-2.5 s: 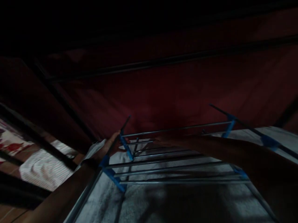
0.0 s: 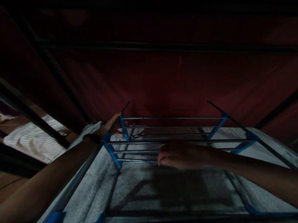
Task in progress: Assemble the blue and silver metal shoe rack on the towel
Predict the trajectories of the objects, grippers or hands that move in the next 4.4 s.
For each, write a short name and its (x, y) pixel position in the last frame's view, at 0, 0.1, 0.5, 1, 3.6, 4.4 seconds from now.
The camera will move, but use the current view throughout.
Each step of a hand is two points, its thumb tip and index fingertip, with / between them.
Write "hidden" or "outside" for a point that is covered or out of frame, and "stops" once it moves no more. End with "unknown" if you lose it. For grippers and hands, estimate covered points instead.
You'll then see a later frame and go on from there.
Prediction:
silver metal rod: (172, 118) (172, 118) (172, 118) (172, 118) (165, 118) (166, 113)
right hand: (163, 161)/(161, 167) (161, 176)/(161, 183) (177, 157)/(175, 163) (190, 161)/(184, 162) (165, 121)/(169, 121) (168, 115)/(170, 116)

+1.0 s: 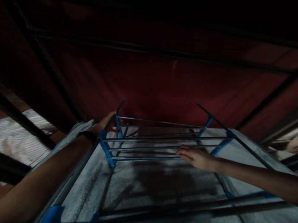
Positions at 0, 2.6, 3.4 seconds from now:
silver metal rod: (163, 122) (164, 117) (165, 112)
right hand: (181, 157)/(176, 158) (160, 120)/(163, 121) (163, 115)/(165, 116)

